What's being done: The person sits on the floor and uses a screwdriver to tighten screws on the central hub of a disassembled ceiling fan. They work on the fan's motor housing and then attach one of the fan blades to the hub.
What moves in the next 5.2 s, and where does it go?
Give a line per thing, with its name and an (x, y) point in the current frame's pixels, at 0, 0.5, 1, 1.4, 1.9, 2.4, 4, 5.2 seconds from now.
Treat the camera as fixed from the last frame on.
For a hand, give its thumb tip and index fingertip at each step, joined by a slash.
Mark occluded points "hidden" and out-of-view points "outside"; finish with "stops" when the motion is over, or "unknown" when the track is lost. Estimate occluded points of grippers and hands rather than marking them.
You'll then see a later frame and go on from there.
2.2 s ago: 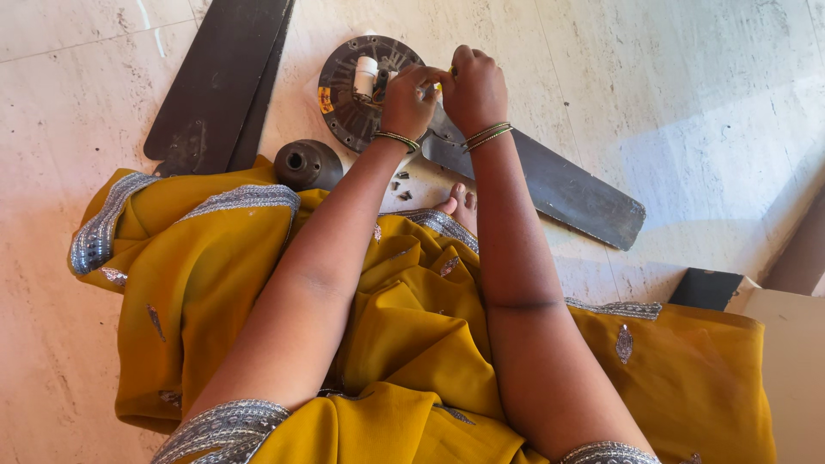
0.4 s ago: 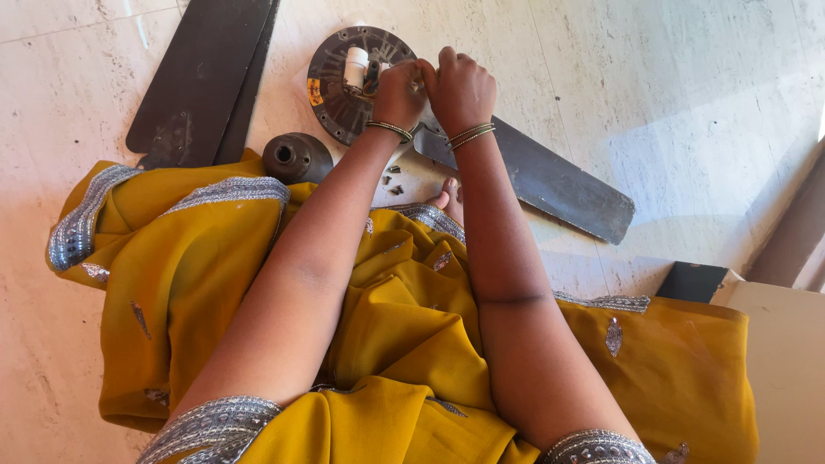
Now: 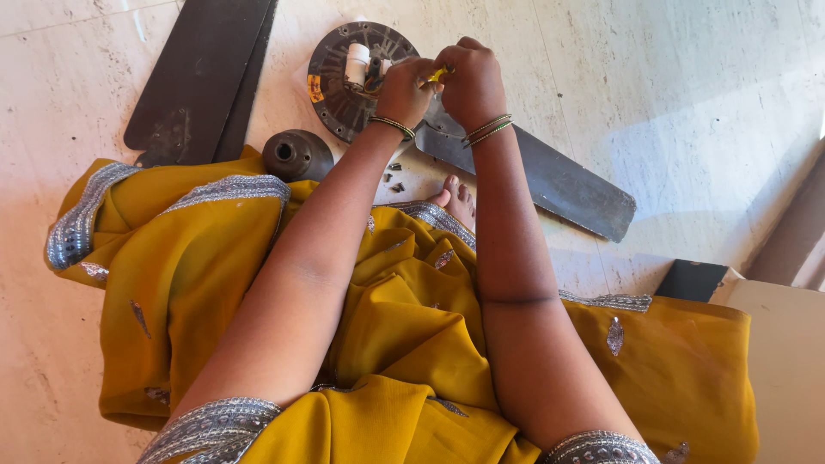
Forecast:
yellow-handled screwdriver: (437, 75) (428, 81) (438, 77) (442, 73) (438, 74) (436, 72) (524, 50) (488, 150)
left hand: (436, 82)/(441, 70) (432, 79)/(440, 72) (437, 82)/(440, 60) (431, 83)/(442, 65) (434, 81)/(441, 65) (429, 81)/(435, 66) (401, 170)/(404, 163) (426, 143)/(428, 131)
right hand: (445, 80)/(437, 69) (434, 62)/(454, 70) (449, 68)/(453, 64) (444, 65)/(457, 66) (441, 74)/(435, 65) (433, 69)/(435, 65) (573, 17)/(569, 16) (458, 99)/(457, 104)

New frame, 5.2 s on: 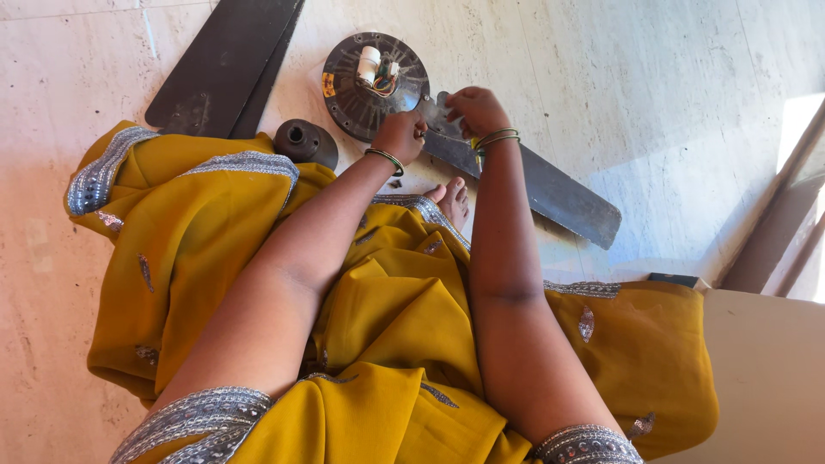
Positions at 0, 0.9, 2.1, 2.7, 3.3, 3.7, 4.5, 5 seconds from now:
yellow-handled screwdriver: (477, 148) (458, 158) (452, 155) (453, 149) (445, 150) (429, 146) (425, 151) (430, 158)
dark fan blade: (531, 177) (522, 166) (524, 139) (526, 103) (524, 131) (519, 140) (520, 138) (524, 144)
left hand: (420, 139)/(422, 127) (422, 133)/(418, 112) (429, 142)/(434, 153) (446, 139)/(448, 153) (434, 140)/(436, 149) (422, 138)/(425, 152) (414, 131)/(411, 136) (410, 118)/(409, 104)
right hand: (451, 99)/(450, 104) (428, 131)/(425, 128) (432, 114)/(432, 109) (433, 111)/(433, 106) (422, 110)/(422, 104) (419, 105)/(417, 103) (421, 107)/(419, 107) (419, 115)/(423, 114)

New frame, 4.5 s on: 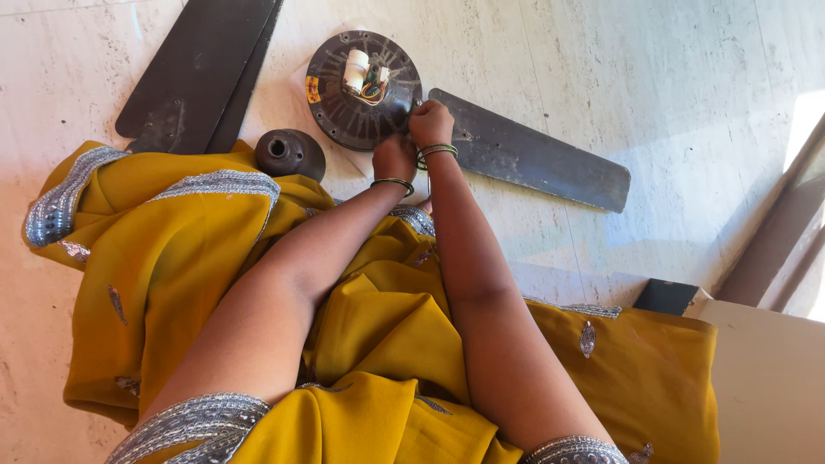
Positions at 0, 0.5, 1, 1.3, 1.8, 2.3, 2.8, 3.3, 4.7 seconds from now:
yellow-handled screwdriver: (423, 160) (428, 168) (431, 173) (432, 173) (432, 172) (466, 117) (450, 99) (437, 102) hidden
left hand: (411, 141)/(408, 146) (407, 128)/(406, 114) (407, 128)/(412, 124) stops
right hand: (419, 115)/(416, 115) (416, 122)/(421, 122) (416, 126)/(419, 128) (416, 124)/(420, 128) (418, 125)/(421, 125) (476, 101)/(483, 80) (462, 81)/(475, 75) (441, 87)/(451, 78) (412, 95)/(424, 88)

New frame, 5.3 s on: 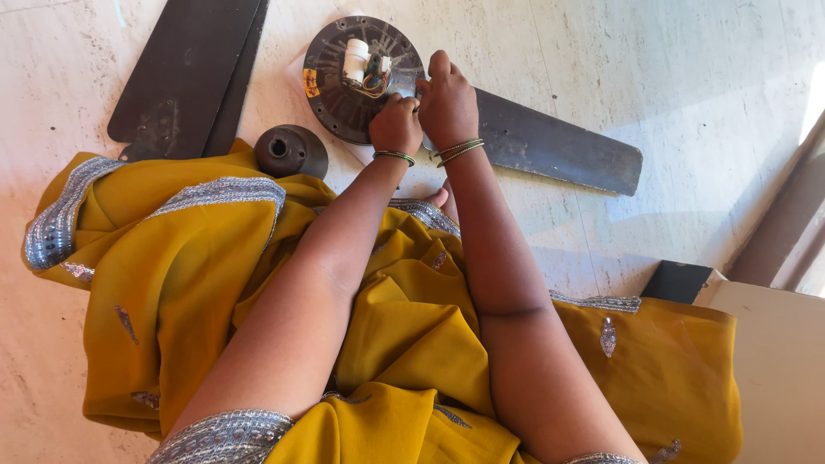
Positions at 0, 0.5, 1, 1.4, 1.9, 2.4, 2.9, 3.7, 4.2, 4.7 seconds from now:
yellow-handled screwdriver: (419, 98) (431, 92) (432, 84) (439, 80) (442, 82) (439, 84) (429, 89) hidden hidden hidden
right hand: (422, 83)/(436, 74) (434, 75)/(447, 70) (433, 86)/(444, 69) (429, 79)/(452, 69) (438, 81)/(448, 61) (423, 81)/(447, 79) (415, 82)/(438, 78) (414, 93)/(423, 76) (412, 86)/(429, 75) (425, 96)/(434, 79)

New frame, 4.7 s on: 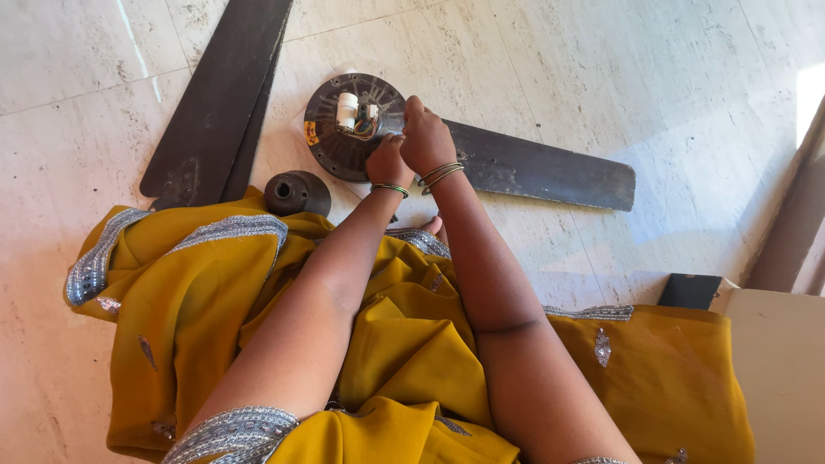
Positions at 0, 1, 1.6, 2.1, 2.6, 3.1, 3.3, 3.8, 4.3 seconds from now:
yellow-handled screwdriver: hidden (433, 125) (439, 164) (444, 192) (434, 192) (425, 192) (428, 184) (438, 163) (423, 121)
left hand: (410, 147)/(405, 145) (404, 153)/(409, 143) (401, 145)/(399, 136) (385, 156)/(389, 144) (387, 160)/(389, 153) (389, 162)/(390, 154) (388, 163)/(389, 155) (393, 161)/(394, 151) (402, 170)/(402, 146)
right hand: (406, 134)/(412, 119) (441, 122)/(440, 115) (408, 145)/(407, 143) (396, 139)/(409, 141) (404, 143)/(410, 139) (405, 136)/(418, 140) (407, 139)/(408, 136) (427, 139)/(425, 120) (427, 113)/(434, 101)

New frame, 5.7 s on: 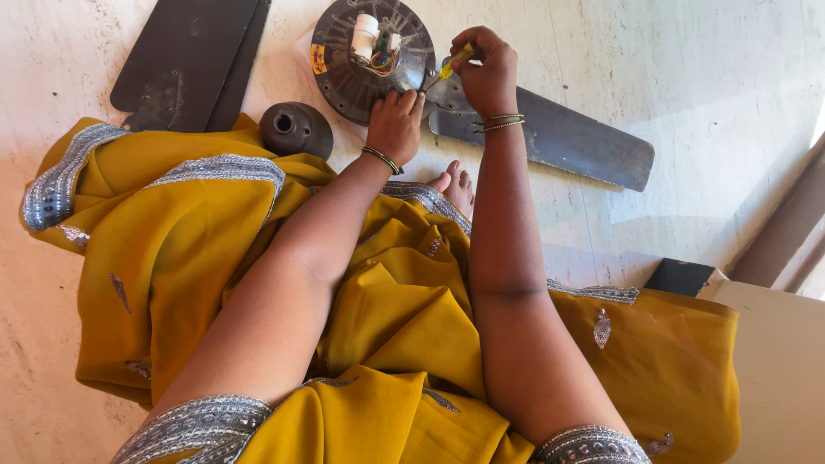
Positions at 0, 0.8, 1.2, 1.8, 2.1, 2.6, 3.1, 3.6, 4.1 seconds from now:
yellow-handled screwdriver: (450, 68) (446, 65) (442, 60) (443, 61) (437, 64) (435, 67) (432, 72) (430, 70) (435, 65)
left hand: (414, 120)/(420, 93) (417, 121)/(423, 92) (415, 120)/(423, 90) (414, 119)/(422, 89) (412, 122)/(422, 91) (428, 85)/(435, 57) (437, 69)/(439, 66) (437, 77)/(439, 64) (431, 74)/(436, 65)
right hand: (455, 63)/(456, 44) (448, 64)/(450, 52) (441, 62)/(443, 41) (440, 59)/(447, 44) (442, 57)/(449, 43) (441, 71)/(444, 46) (439, 63)/(452, 50) (435, 59)/(445, 53) (441, 67)/(443, 52)

